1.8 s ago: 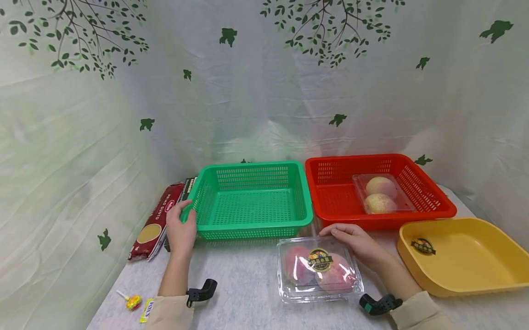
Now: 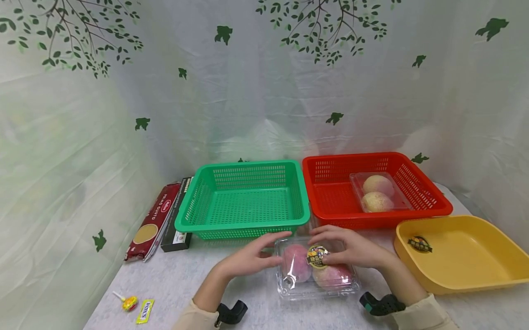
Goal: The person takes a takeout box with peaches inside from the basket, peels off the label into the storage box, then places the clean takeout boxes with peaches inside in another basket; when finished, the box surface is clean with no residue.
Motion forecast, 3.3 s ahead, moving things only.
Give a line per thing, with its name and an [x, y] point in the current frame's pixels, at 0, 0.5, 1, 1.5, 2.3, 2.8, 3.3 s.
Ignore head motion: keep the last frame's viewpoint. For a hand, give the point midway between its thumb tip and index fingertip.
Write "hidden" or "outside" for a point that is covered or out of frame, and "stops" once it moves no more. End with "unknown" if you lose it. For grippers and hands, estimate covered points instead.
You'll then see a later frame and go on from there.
round black and gold label sticker: [318, 257] [318, 256] [318, 257] [319, 258] [348, 234] [387, 221] [430, 220]
right hand: [307, 252] [307, 252] [308, 250] [309, 249] [339, 225] [378, 213] [421, 211]

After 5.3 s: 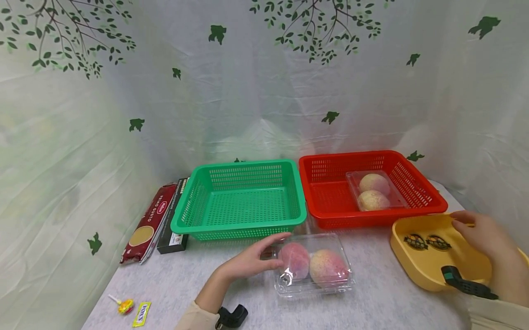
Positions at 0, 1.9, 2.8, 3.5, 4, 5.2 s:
clear plastic box with two pink peaches: [312, 265] [315, 275] [322, 275] [326, 244] [329, 196] [340, 186]
left hand: [281, 248] [284, 249] [291, 253] [286, 229] [293, 191] [324, 174]
right hand: [444, 219] [417, 196] unknown

